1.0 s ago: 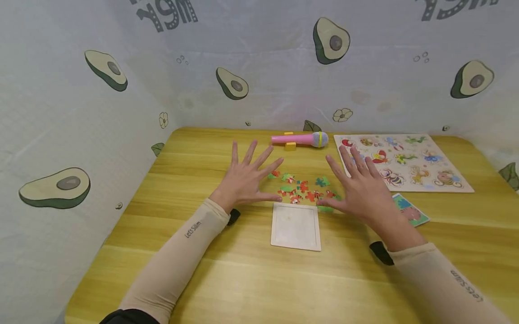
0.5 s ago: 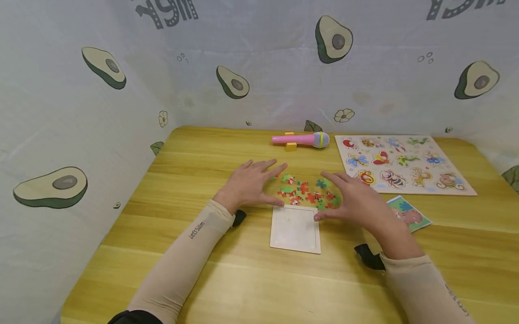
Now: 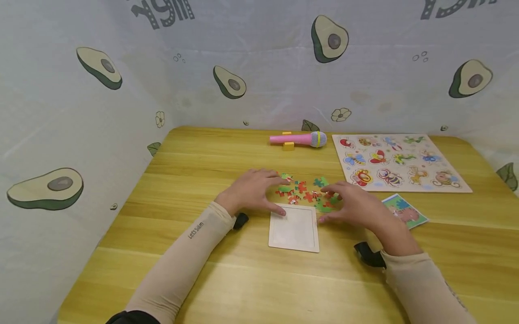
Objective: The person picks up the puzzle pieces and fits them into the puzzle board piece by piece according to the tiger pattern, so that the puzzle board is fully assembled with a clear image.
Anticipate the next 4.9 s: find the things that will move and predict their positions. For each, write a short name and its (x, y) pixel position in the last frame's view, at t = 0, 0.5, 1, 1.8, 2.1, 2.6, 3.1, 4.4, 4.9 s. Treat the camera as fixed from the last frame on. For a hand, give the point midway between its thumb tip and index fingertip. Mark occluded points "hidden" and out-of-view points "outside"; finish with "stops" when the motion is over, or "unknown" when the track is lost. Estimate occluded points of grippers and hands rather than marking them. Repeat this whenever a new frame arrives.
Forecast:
green and orange corner puzzle piece: (329, 195) (329, 195) (332, 194) (333, 195) (334, 192) (335, 192) (333, 187) (298, 210) (293, 213)
left hand: (298, 199) (291, 214) stops
right hand: (330, 208) (334, 209) (341, 199) (344, 198) (345, 196) (344, 194) (346, 190) (310, 207) (303, 210)

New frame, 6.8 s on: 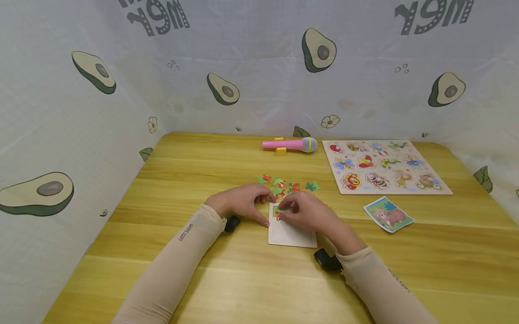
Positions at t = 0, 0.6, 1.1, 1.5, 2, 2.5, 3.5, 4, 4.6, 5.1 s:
green edge puzzle piece with orange patch: (320, 207) (320, 207) (320, 207) (321, 208) (322, 207) (322, 201) (293, 207) (289, 210) stops
right hand: (289, 214) (318, 205) (330, 211) (329, 212) (331, 211) (330, 201) (306, 210) (304, 215) (300, 215) (298, 215)

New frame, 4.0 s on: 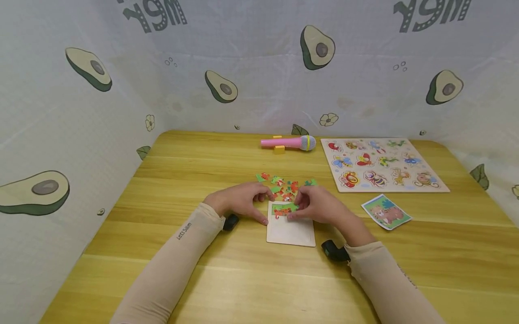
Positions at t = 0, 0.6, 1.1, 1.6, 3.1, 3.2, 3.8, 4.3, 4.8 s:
green puzzle piece with teal leaves: (310, 183) (310, 183) (310, 183) (310, 183) (310, 183) (311, 184) (318, 187) stops
right hand: (303, 213) (299, 214) (296, 214) (297, 212) (321, 187) (320, 187) (328, 192) stops

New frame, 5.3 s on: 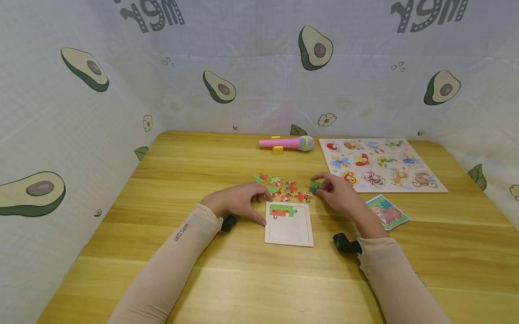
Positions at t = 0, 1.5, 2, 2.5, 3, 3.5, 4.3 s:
green puzzle piece with teal leaves: (315, 187) (305, 198) (301, 209) stops
right hand: (325, 186) (316, 199) (314, 208) (314, 210) (312, 211) stops

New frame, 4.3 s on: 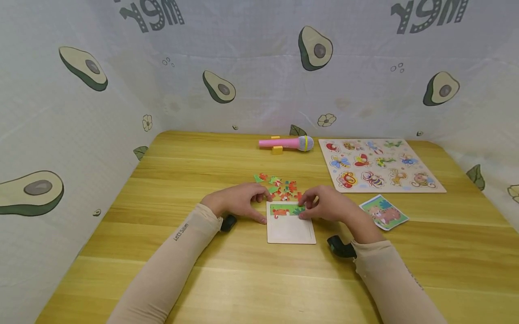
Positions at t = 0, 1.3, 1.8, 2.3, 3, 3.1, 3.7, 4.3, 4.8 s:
right hand: (310, 214) (308, 212) (308, 210) (310, 209) (318, 198) (318, 200) (319, 200) (321, 196) (311, 211)

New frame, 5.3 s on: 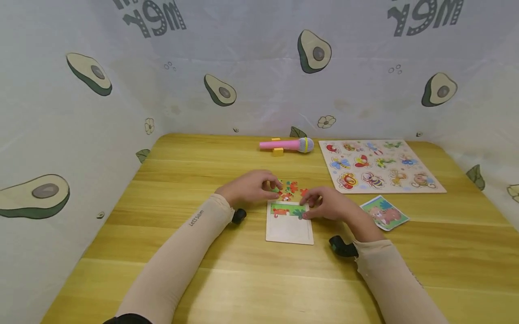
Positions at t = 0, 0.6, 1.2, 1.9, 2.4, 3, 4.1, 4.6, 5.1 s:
orange and white tiger puzzle piece: (285, 197) (287, 196) (284, 191) (274, 194) (280, 215) (280, 219) stops
left hand: (290, 195) (298, 197) (296, 192) (286, 197) (288, 217) (287, 223) stops

